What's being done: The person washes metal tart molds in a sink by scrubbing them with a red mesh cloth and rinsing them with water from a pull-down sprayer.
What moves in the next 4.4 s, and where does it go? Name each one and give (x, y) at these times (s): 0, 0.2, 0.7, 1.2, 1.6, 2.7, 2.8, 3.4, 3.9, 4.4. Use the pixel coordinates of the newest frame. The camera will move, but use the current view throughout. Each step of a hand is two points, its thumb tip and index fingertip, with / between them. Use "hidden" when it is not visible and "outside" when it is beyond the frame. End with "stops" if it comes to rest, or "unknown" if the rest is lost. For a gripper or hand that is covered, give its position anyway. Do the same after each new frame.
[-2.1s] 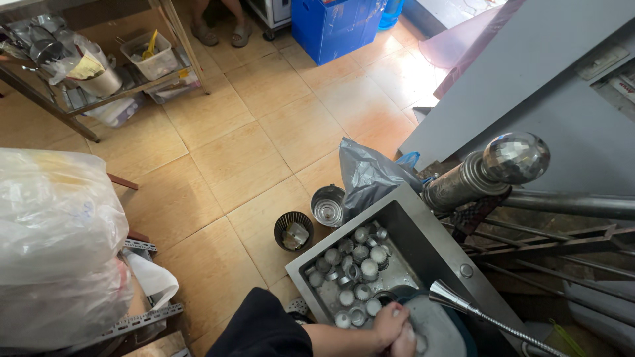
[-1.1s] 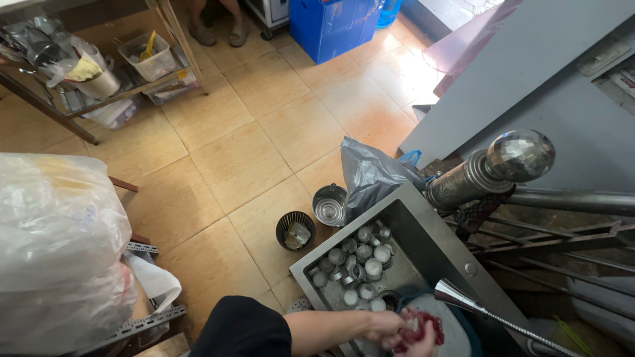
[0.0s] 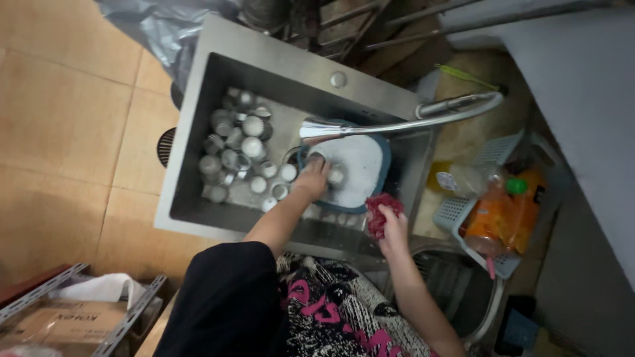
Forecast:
red mesh cloth: (380, 213) (388, 224) (374, 206) (323, 181) (310, 181) (297, 183) (297, 191) (374, 210) (397, 222) (363, 199)
fluted metal tart mold: hidden hidden (338, 181) hidden hidden (281, 189) (268, 164) hidden hidden hidden
fluted metal tart mold: (336, 176) (336, 176) (336, 176) (336, 176) (336, 176) (336, 176) (336, 176) (336, 176) (352, 197) (349, 179)
left hand: (324, 179)/(328, 162) (318, 185)/(317, 182) (330, 176)/(331, 165) (313, 162)/(325, 167) (296, 173)/(304, 174) (290, 172)/(292, 184) (268, 164)/(288, 171) (366, 196)/(370, 190) (349, 194)/(344, 185) (351, 172)/(353, 175)
right hand: (382, 206)/(377, 201) (390, 216)/(385, 211) (385, 187)/(371, 189) (322, 181)/(321, 178) (309, 184)/(306, 178) (291, 189)/(290, 188) (294, 191)/(296, 189) (379, 209)/(378, 194) (398, 217)/(400, 203) (370, 189)/(371, 182)

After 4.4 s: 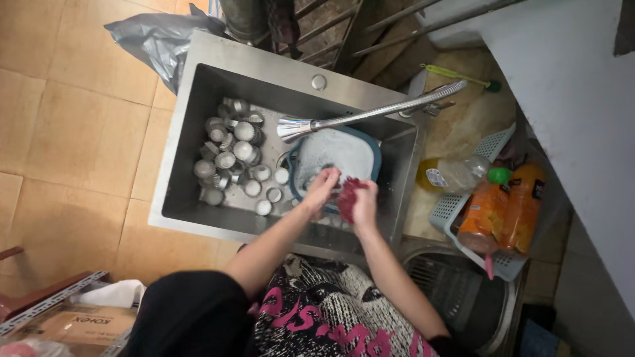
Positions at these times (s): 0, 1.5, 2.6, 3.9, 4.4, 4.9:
red mesh cloth: (349, 198) (276, 181) (375, 224) hidden (305, 179) (298, 174)
fluted metal tart mold: (332, 178) (268, 175) hidden hidden hidden hidden
left hand: (338, 173)/(342, 175) (271, 179)/(281, 186) (334, 196)/(335, 186) (293, 166)/(305, 169) (284, 163)/(288, 163) (283, 175)/(284, 181)
right hand: (356, 188)/(357, 182) (266, 179)/(268, 176) (388, 211)/(372, 210) (304, 178)/(303, 178) (305, 165)/(302, 167) (285, 175)/(289, 166)

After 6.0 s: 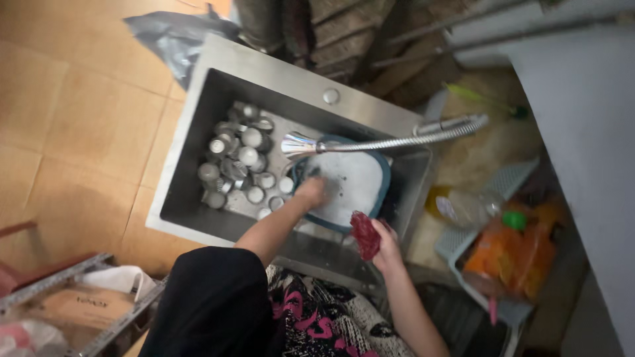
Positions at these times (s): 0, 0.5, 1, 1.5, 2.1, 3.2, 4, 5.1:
red mesh cloth: (364, 235) (354, 200) (341, 178) (330, 184) (316, 172) (302, 191) (334, 189) (390, 230)
fluted metal tart mold: hidden (331, 190) (314, 176) (318, 186) hidden hidden (318, 185) hidden
left hand: (326, 196)/(324, 187) (333, 182)/(328, 174) (308, 161)/(315, 161) (315, 160)/(326, 167) (308, 159)/(313, 160) (303, 162)/(306, 167) (317, 180)/(318, 171) (340, 199)/(341, 186)
right hand: (375, 221)/(368, 219) (363, 182)/(356, 182) (348, 161)/(339, 163) (338, 165)/(331, 165) (317, 174)/(320, 163) (281, 195)/(290, 175) (325, 179)/(326, 174) (392, 224)/(389, 218)

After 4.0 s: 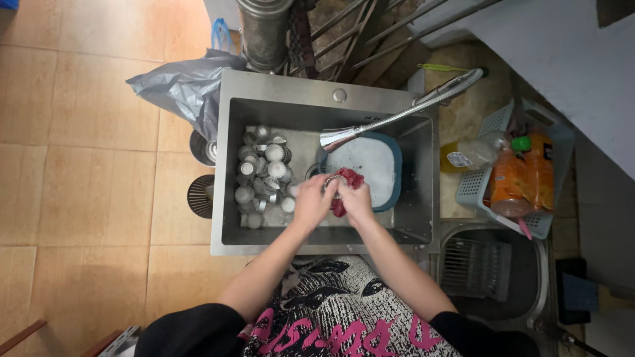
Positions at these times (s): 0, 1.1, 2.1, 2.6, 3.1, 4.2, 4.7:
red mesh cloth: (346, 186) (406, 208) (405, 201) (337, 188) (324, 181) (334, 186) (327, 189)
fluted metal tart mold: hidden hidden hidden (334, 187) (315, 180) (309, 196) (317, 203)
left hand: (333, 180)/(329, 173) (347, 200)/(343, 188) (352, 187)/(348, 185) (325, 172)/(334, 173) (310, 169)/(322, 167) (302, 196)/(306, 183) (313, 197)/(311, 204)
right hand: (336, 179)/(335, 175) (406, 201)/(401, 198) (409, 192)/(398, 192) (343, 184)/(339, 184) (318, 184)/(313, 182) (320, 190)/(321, 183) (317, 188)/(318, 187)

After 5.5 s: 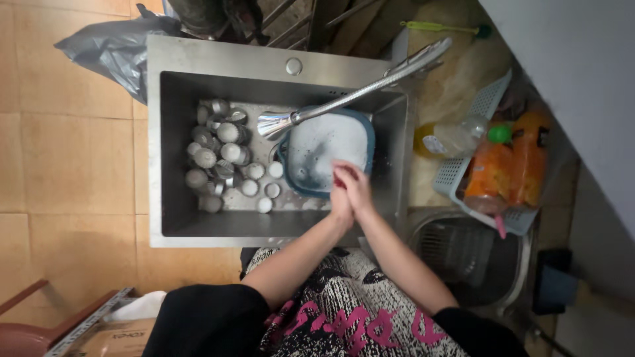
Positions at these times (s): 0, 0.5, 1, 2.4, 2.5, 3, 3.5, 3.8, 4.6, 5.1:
red mesh cloth: (339, 179) (380, 190) (377, 189) hidden hidden (274, 181) (276, 174) (269, 187) (375, 192) (368, 188)
fluted metal tart mold: hidden hidden hidden hidden hidden hidden (272, 186) (249, 163) hidden hidden
left hand: (337, 175)/(347, 170) (328, 178)/(326, 167) (316, 187)/(312, 177) (272, 164)/(285, 165) (272, 168)/(282, 168) (251, 168)/(257, 161) (271, 180)/(274, 191) (250, 167)/(258, 170) (327, 181)/(326, 175) (320, 179)/(323, 171)
right hand: (341, 170)/(340, 160) (374, 186)/(372, 180) (372, 184)/(371, 177) (275, 182)/(276, 180) (273, 183)/(276, 181) (265, 176)/(269, 169) (283, 165)/(262, 164) (276, 179)/(269, 178) (383, 183)/(370, 181) (379, 178)/(365, 177)

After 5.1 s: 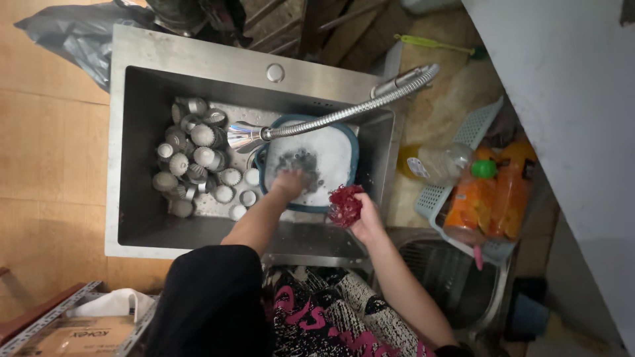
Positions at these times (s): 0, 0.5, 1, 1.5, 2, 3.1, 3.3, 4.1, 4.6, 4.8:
red mesh cloth: (345, 204) (337, 204) (289, 188) (275, 201) hidden (284, 185) (259, 185) (294, 196) (320, 210) (330, 201)
fluted metal tart mold: hidden hidden (272, 187) (256, 194) hidden (239, 186) (257, 199) hidden hidden hidden
left hand: (300, 187)/(305, 178) (284, 205)/(291, 195) (268, 175)/(278, 172) (243, 172)/(262, 175) (236, 171)/(250, 168) (237, 190)/(242, 197) (254, 197)/(259, 208) (275, 178)/(302, 182) (305, 184)/(319, 191) (329, 195)/(327, 182)
right hand: (357, 195)/(344, 192) (350, 196)/(339, 191) (294, 181)/(297, 175) (291, 182)/(280, 186) (241, 197)/(246, 196) (285, 179)/(286, 171) (256, 183)/(254, 172) (307, 195)/(312, 177) (339, 193)/(327, 184) (333, 188)/(322, 185)

